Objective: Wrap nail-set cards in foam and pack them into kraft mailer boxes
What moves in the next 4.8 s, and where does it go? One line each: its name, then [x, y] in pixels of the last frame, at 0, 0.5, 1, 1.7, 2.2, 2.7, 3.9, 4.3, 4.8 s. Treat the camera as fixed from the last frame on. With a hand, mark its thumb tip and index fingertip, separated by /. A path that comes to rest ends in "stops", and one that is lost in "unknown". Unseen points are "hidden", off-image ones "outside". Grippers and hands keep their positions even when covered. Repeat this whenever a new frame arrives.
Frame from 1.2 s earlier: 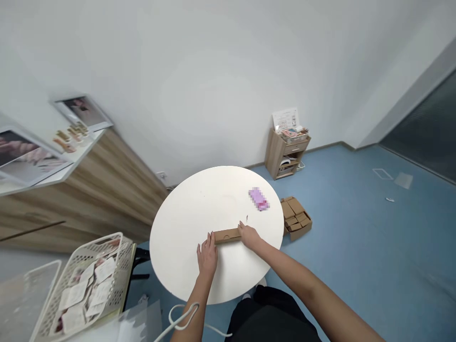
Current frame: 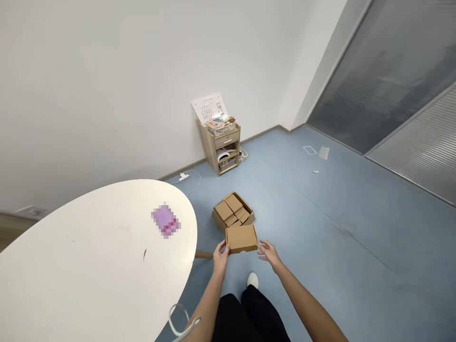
kraft mailer box: [242, 237] [237, 221] [235, 220] [238, 222] [238, 222] hidden hidden hidden hidden
left hand: [228, 242]/[227, 240] [233, 228]/[230, 225] unknown
right hand: [257, 244]/[258, 241] [247, 221]/[245, 219] [246, 221]/[246, 217] unknown

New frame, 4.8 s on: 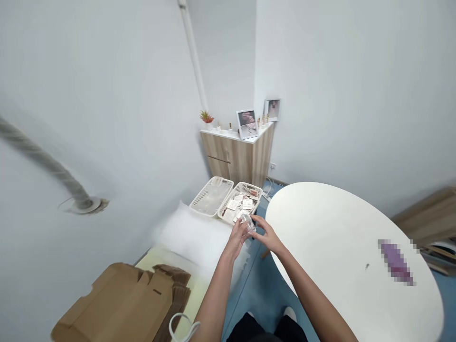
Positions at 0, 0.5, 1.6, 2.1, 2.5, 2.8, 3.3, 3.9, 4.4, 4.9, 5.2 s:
clear hinged plastic case: [246, 222] [299, 230] [350, 267] [341, 259] [326, 254] [329, 241] stops
press-on nail set card: hidden hidden hidden hidden hidden hidden hidden hidden [239, 199] [261, 210] [295, 229]
left hand: [246, 221]/[247, 216] [301, 226]/[301, 223] [361, 256]/[351, 253] [328, 243]/[334, 248] [319, 250]/[319, 250] [322, 255]/[318, 252] [268, 251]/[265, 247] [245, 235]/[240, 220] [241, 237]/[240, 221] [261, 219]/[257, 204] [296, 234]/[296, 221]
right hand: [251, 232]/[250, 216] [304, 237]/[299, 217] [363, 266]/[351, 256] [362, 261]/[361, 268] [355, 278]/[349, 271] [339, 284]/[328, 265] [311, 247]/[309, 236] [245, 212]/[243, 203] [234, 207]/[232, 206] [264, 204]/[262, 206] [302, 222]/[299, 224]

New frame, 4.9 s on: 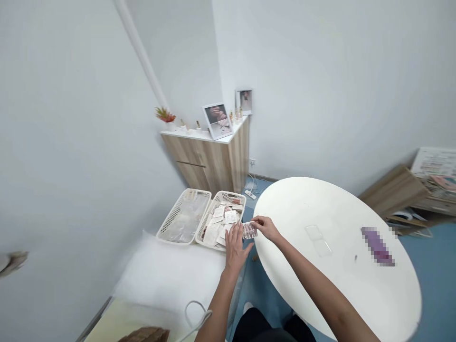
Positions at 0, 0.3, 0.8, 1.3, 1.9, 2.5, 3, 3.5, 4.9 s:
clear hinged plastic case: [318, 239] [318, 239] [318, 239] [318, 239] [318, 239] [324, 245] [331, 253] [328, 251] [323, 236]
press-on nail set card: [249, 230] [295, 243] [331, 244] [337, 250] [331, 246] stops
left hand: [250, 240]/[243, 224] [291, 249]/[289, 234] [323, 252]/[318, 240] [326, 259]/[322, 243] [323, 264]/[318, 246] [325, 271]/[325, 254] [324, 267]/[324, 250] [323, 273]/[325, 256] [223, 300]/[209, 291]
right hand: [251, 222]/[250, 223] [296, 233]/[292, 235] [337, 271]/[329, 252] [340, 280]/[331, 261] [341, 261]/[334, 250] [327, 237]/[320, 227] [337, 260]/[327, 254] [336, 274]/[326, 257] [269, 260]/[264, 246]

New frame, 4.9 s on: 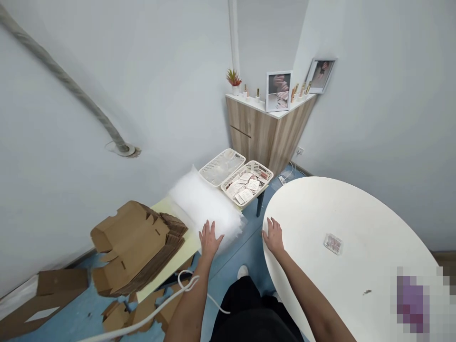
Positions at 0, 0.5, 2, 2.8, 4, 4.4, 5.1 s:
clear hinged plastic case: [333, 244] [333, 244] [329, 238] [330, 262] [316, 255] [319, 257] [317, 261]
white foam wrap sheet: [205, 209] [203, 212] [285, 239] [302, 249] [312, 260] [312, 261] [318, 260]
left hand: [220, 232]/[214, 222] [208, 227]/[209, 223] [305, 240]/[301, 243] [302, 262]/[305, 244] [294, 266]/[305, 257] [296, 260]/[303, 264] [304, 263]/[314, 261]
right hand: [265, 230]/[267, 218] [223, 226]/[220, 216] [329, 255]/[334, 241] [323, 265]/[330, 252] [309, 258]/[315, 243] [317, 279]/[325, 268] [329, 271]/[330, 276]

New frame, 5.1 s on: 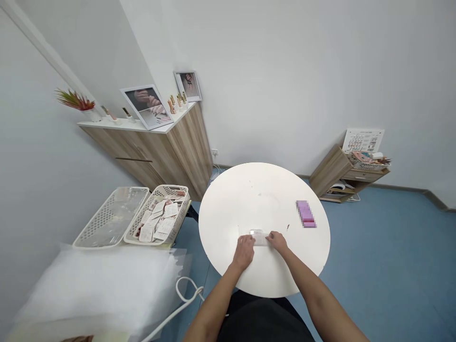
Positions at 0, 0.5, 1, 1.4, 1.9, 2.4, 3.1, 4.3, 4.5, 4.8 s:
white foam wrap sheet: [258, 236] [257, 236] [257, 238] [257, 235] [254, 233] [257, 233] [257, 243] [256, 231] [252, 234] [248, 234]
left hand: [248, 247]/[254, 239] [248, 246]/[256, 234] [251, 246]/[256, 237] [254, 237]/[255, 236] [250, 231]/[247, 232] [251, 236]/[257, 225] [256, 249]/[255, 240] [251, 246]/[255, 231] [251, 248]/[256, 234] [248, 251]/[255, 238]
right hand: [268, 237]/[270, 240] [269, 238]/[264, 231] [264, 242]/[258, 238] [264, 237]/[261, 234] [258, 231]/[259, 228] [261, 233]/[258, 224] [263, 247]/[261, 240] [268, 229]/[271, 233] unknown

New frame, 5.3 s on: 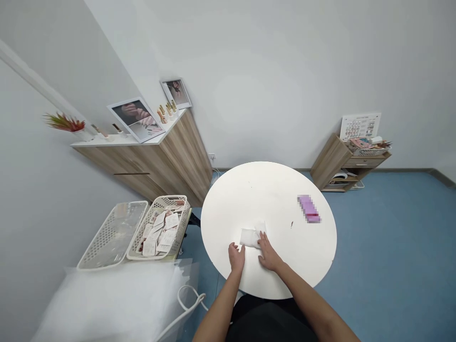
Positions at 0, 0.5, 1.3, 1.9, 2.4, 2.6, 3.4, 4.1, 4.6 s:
white foam wrap sheet: [251, 237] [254, 233] [258, 233] [257, 231] [257, 230] [255, 225] [258, 221] [259, 206] [259, 206]
left hand: [241, 245]/[236, 240] [249, 242]/[248, 242] [258, 247]/[256, 235] [258, 250]/[263, 241] [256, 236]/[257, 231] [251, 221]/[252, 223] [254, 227]/[252, 223] [261, 217]/[260, 216] [219, 268]/[219, 265]
right hand: [263, 257]/[256, 244] [265, 258]/[257, 245] [270, 257]/[259, 246] [265, 238]/[256, 236] [264, 225]/[258, 227] [267, 227]/[264, 221] [265, 225]/[265, 221] [266, 212]/[263, 206] [237, 245]/[229, 239]

